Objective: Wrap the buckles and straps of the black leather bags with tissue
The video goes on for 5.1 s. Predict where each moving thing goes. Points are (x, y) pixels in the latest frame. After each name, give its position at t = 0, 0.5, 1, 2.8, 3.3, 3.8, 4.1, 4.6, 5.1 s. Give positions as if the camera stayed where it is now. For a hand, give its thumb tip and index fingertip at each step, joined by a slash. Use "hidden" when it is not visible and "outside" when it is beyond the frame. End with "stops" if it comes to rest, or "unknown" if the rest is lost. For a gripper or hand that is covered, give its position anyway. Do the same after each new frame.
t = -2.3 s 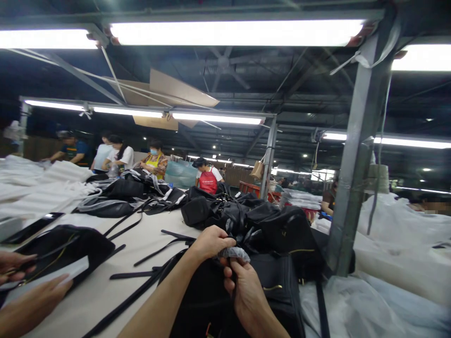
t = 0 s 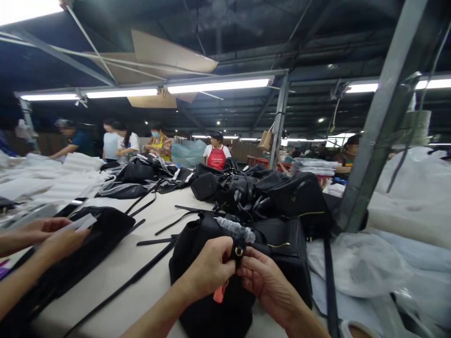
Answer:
black leather backpack with buckle strap and red tag: (211, 279) (214, 272) (216, 267) (214, 265) (214, 276) (214, 266) (213, 258) stops
left hand: (234, 268)/(231, 264) (237, 268)/(230, 263) (245, 285)/(239, 263) (228, 240)/(228, 248) (235, 252)/(233, 262) (229, 261)/(228, 277) (227, 259)/(228, 275) (224, 258)/(226, 273) (232, 264)/(231, 272)
right hand: (238, 257)/(236, 251) (237, 269)/(236, 247) (238, 264)/(239, 253) unknown

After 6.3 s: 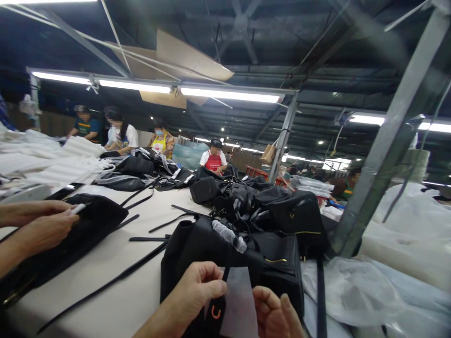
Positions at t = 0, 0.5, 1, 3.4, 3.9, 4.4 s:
black leather backpack with buckle strap and red tag: (208, 272) (205, 267) (201, 266) (203, 265) stops
small white tissue sheet: (237, 302) (232, 286) (222, 293) (224, 289) (225, 292) (222, 297)
left hand: (229, 288)/(222, 292) (226, 278)/(217, 285) (222, 278)/(213, 283) (208, 289)/(206, 287) unknown

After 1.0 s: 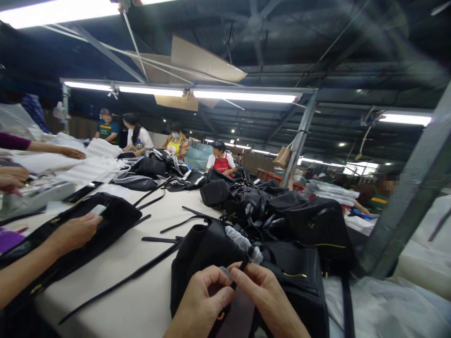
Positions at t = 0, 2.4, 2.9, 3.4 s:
left hand: (237, 291)/(228, 295) (223, 301)/(220, 298) unknown
right hand: (231, 270)/(226, 276) (235, 271)/(239, 277) (235, 263)/(243, 282) (241, 285)/(242, 276)

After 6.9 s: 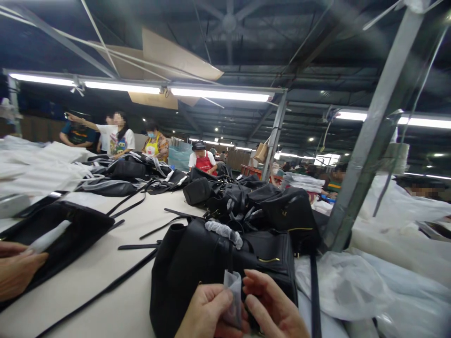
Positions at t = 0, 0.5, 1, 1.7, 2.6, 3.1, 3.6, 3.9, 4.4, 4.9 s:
black leather backpack with buckle strap and red tag: (201, 277) (194, 277) (194, 276) (192, 273) (193, 274) (194, 275) (194, 277) (194, 279) stops
small white tissue sheet: (233, 299) (221, 300) (217, 305) (211, 302) (211, 297) (213, 296) (208, 312) (214, 321) (222, 316) (229, 315)
left hand: (238, 285)/(243, 310) (225, 298)/(217, 320) (223, 290)/(226, 318) (214, 277)/(214, 309) (213, 282)/(212, 303) (210, 295)/(221, 291) (212, 275)/(214, 304) (224, 277)/(221, 301) (230, 280)/(229, 300) (233, 295)/(225, 295)

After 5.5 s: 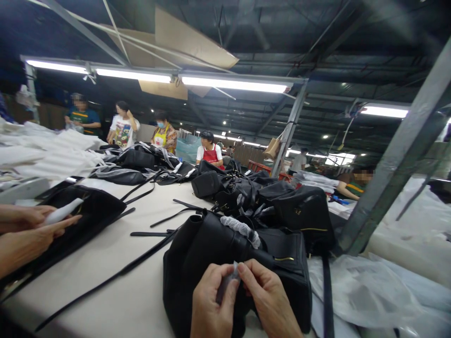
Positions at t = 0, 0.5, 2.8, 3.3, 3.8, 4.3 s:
small white tissue sheet: (229, 286) (226, 309) (247, 296) (239, 295) (237, 301) (232, 304)
left hand: (237, 277)/(241, 276) (240, 278)/(240, 291) (253, 282)/(249, 293) (244, 286)/(240, 273) (246, 283)/(244, 290) (239, 280)/(228, 285)
right hand: (236, 264)/(238, 286) (236, 273)/(246, 289) (279, 310)/(288, 331) (247, 278)/(257, 297) (247, 286)/(250, 302) (229, 277)/(233, 274)

